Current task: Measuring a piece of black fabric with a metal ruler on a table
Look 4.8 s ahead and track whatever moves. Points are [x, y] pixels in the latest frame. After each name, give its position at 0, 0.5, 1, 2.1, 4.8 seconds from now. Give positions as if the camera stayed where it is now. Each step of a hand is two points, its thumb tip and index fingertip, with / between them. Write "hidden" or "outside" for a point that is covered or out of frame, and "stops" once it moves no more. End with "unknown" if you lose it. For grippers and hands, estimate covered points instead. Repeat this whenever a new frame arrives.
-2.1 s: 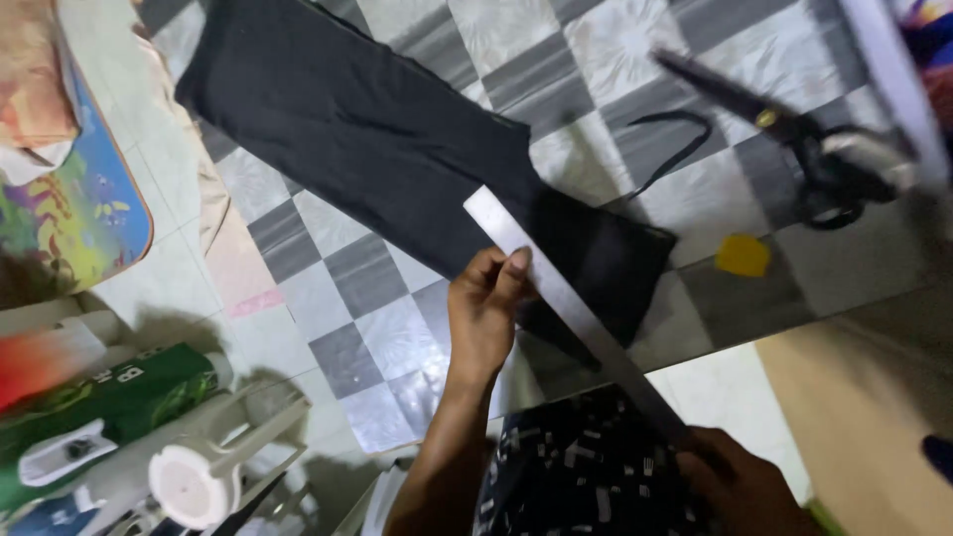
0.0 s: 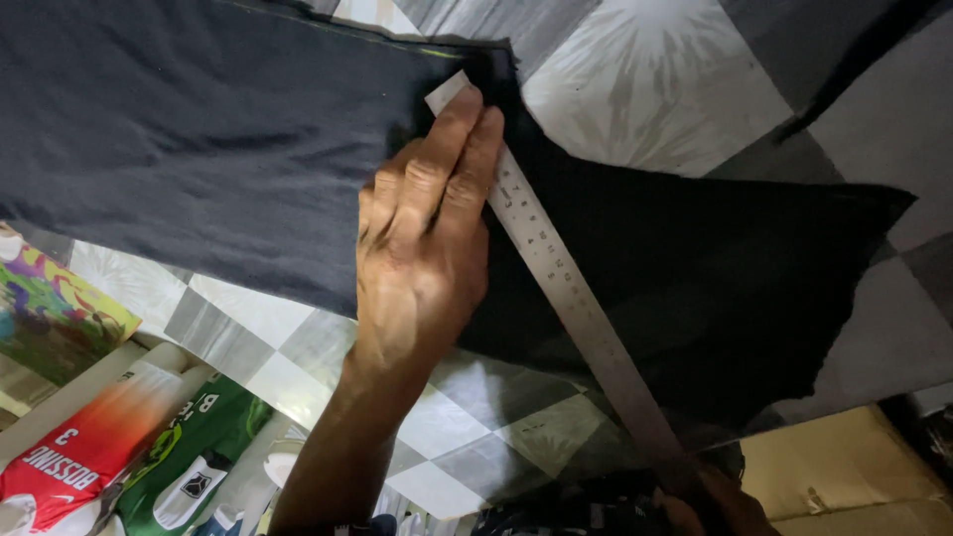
long metal ruler: [573, 298] [580, 284] [588, 286] [610, 280] [721, 235]
left hand: [448, 183]/[498, 117] [440, 177]/[492, 113] [453, 174]/[509, 112] [456, 177]/[498, 115] [553, 173]/[567, 159]
right hand: outside/[712, 533] [667, 478]/[657, 453] unknown

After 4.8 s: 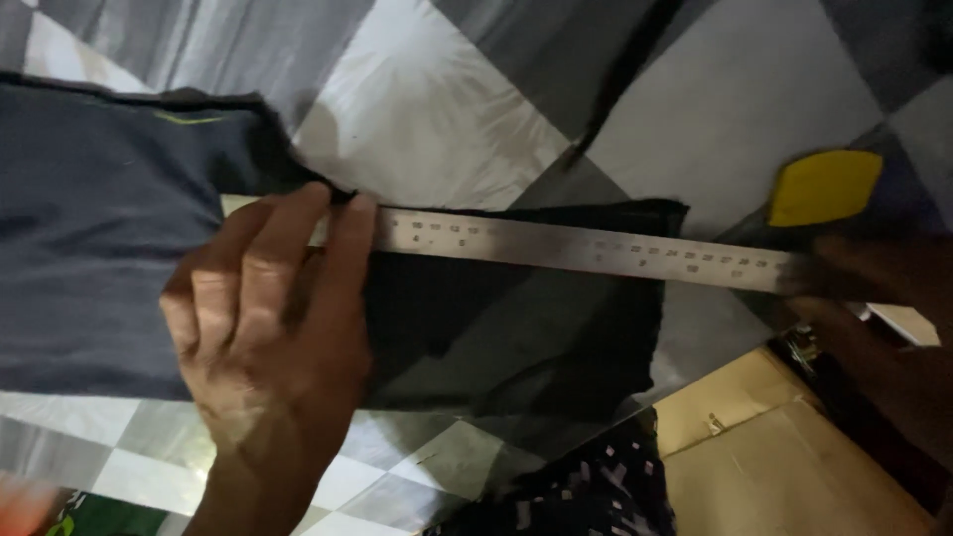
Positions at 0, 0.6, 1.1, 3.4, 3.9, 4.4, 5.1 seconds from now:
long metal ruler: [558, 247] [562, 236] [561, 234] [560, 228] [573, 233] [583, 234] [634, 234]
left hand: [353, 223]/[370, 203] [345, 237]/[369, 203] [333, 248]/[368, 204] [339, 257]/[365, 196] [344, 275]/[366, 202] [349, 279]/[369, 202] [330, 275]/[355, 210]
right hand: [806, 298]/[829, 246] [810, 276]/[865, 224] [807, 275]/[853, 224] unknown

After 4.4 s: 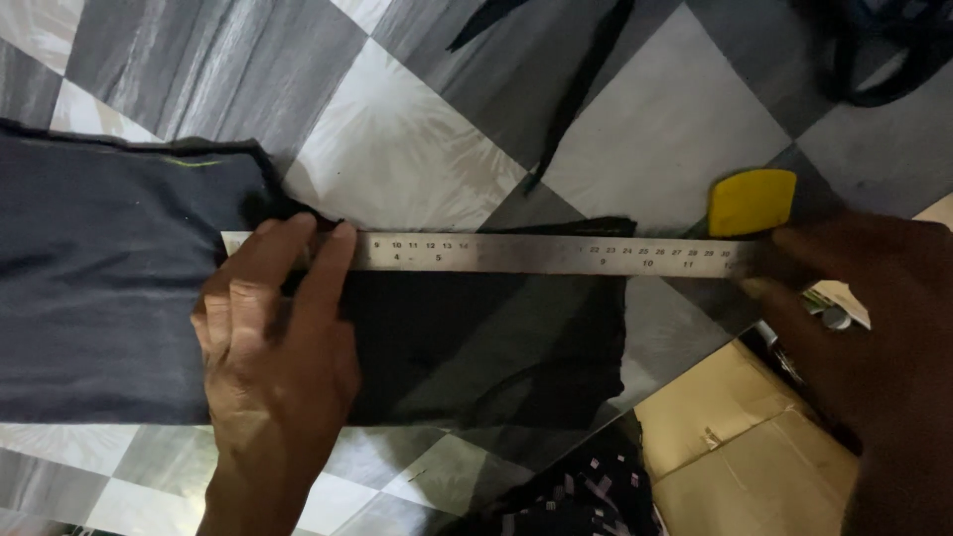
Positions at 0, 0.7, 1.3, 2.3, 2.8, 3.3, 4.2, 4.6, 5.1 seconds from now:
long metal ruler: [543, 253] [587, 252] [611, 259] [652, 255] stops
left hand: [333, 302]/[349, 233] [314, 299]/[335, 240] [312, 301]/[328, 249] [334, 299]/[327, 247] [331, 301]/[336, 249] [344, 311]/[340, 252] [343, 306]/[336, 252] [344, 310]/[343, 253] [356, 316]/[340, 249]
right hand: [754, 274]/[786, 233] [745, 271]/[780, 228] [844, 294]/[891, 256] [910, 297]/outside [897, 281]/[902, 221] [896, 281]/[885, 226] [908, 278]/[887, 241] [900, 274]/[883, 234] [893, 276]/[872, 236]

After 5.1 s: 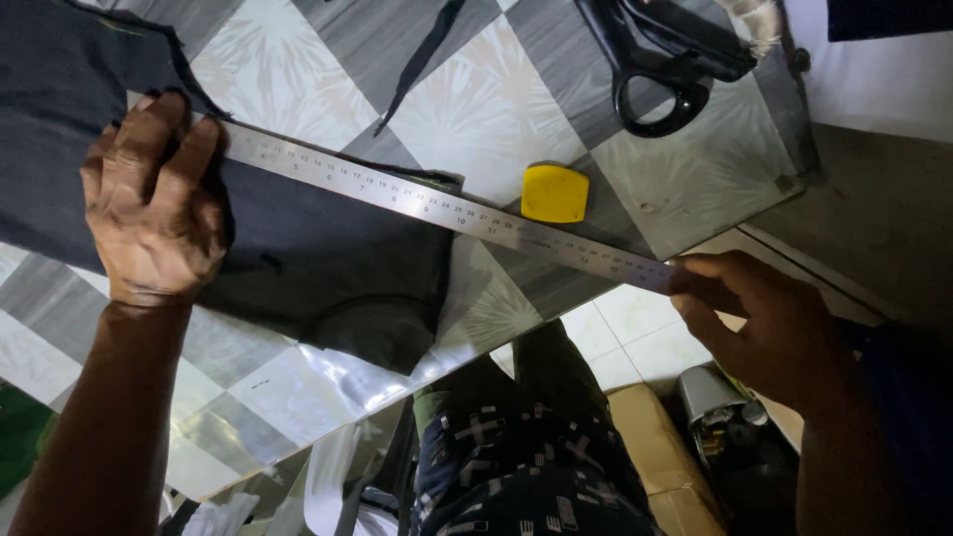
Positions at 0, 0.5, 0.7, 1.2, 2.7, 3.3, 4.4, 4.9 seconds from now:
long metal ruler: [476, 220] [471, 219] [475, 219] [477, 218] [410, 234] stops
left hand: [207, 181]/[215, 128] [204, 183]/[211, 129] [203, 181]/[212, 127] [206, 178]/[211, 127] [181, 184]/[146, 115] [174, 183]/[147, 120] [181, 187]/[149, 127] [182, 185]/[157, 132]
right hand: [683, 303]/[679, 270] [684, 302]/[679, 266] [685, 303]/[679, 268] [686, 300]/[681, 265] [644, 355]/[645, 337] [646, 356]/[643, 339] [646, 354]/[644, 333] [651, 350]/[649, 328]

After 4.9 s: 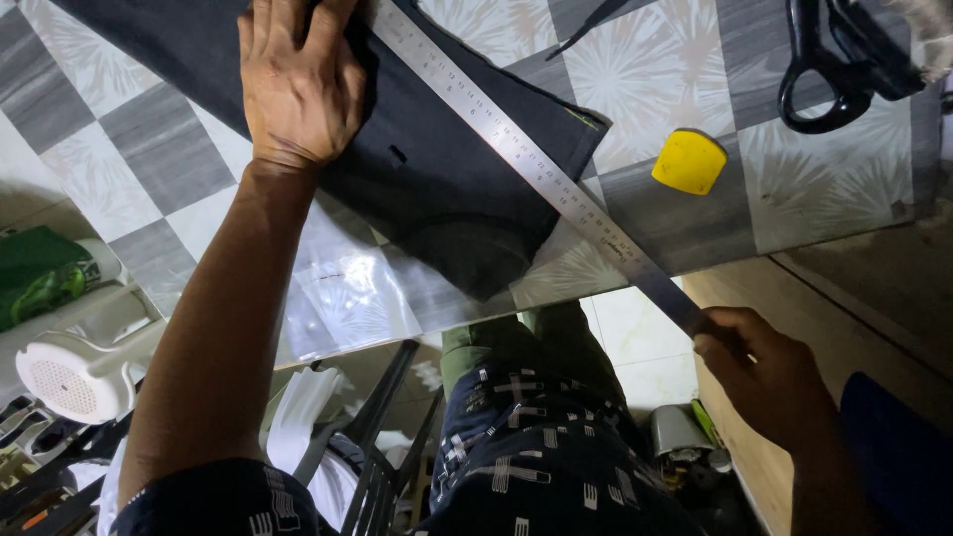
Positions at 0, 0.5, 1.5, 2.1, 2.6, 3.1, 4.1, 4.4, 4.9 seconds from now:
long metal ruler: [536, 168] [578, 147] [576, 148] [578, 149] [574, 145] [573, 143] [565, 141] [549, 146] [550, 170]
left hand: [348, 55]/outside [349, 53]/outside [346, 49]/outside [348, 47]/[343, 3] [345, 49]/[339, 1] [346, 46]/[342, 0] [348, 48]/outside [347, 44]/outside [349, 33]/outside
right hand: [706, 344]/[705, 325] [762, 313]/[798, 272] [758, 300]/[787, 271] [755, 301]/[782, 271] [765, 307]/[790, 268] [768, 297]/[779, 263] [757, 293]/[761, 268] [733, 316]/[739, 295] [710, 399]/[708, 380]

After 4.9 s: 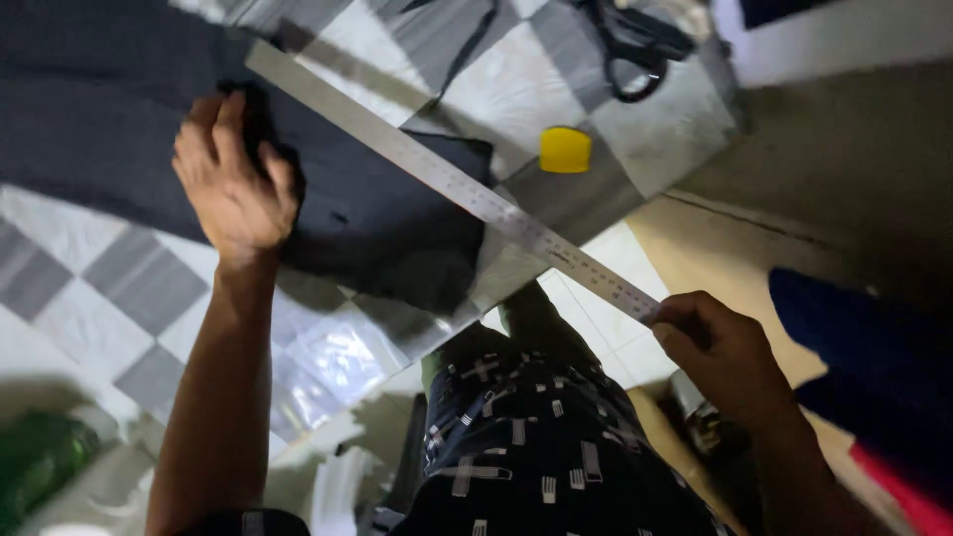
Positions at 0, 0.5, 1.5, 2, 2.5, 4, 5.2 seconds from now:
long metal ruler: [469, 194] [494, 170] [572, 216] [570, 232] [548, 227] [352, 116] [236, 144]
left hand: [271, 144]/[237, 92] [266, 146]/[243, 104] [442, 402]/[465, 372] [441, 408]/[457, 379] [421, 380]/[441, 352] [338, 357]/[392, 325] [174, 359]/[216, 352]
right hand: [661, 331]/[656, 317] [626, 405]/[623, 383] [593, 447]/[592, 431] [577, 461]/[580, 440] [563, 458]/[566, 444] [400, 380]/[413, 351] [432, 386]/[441, 346]

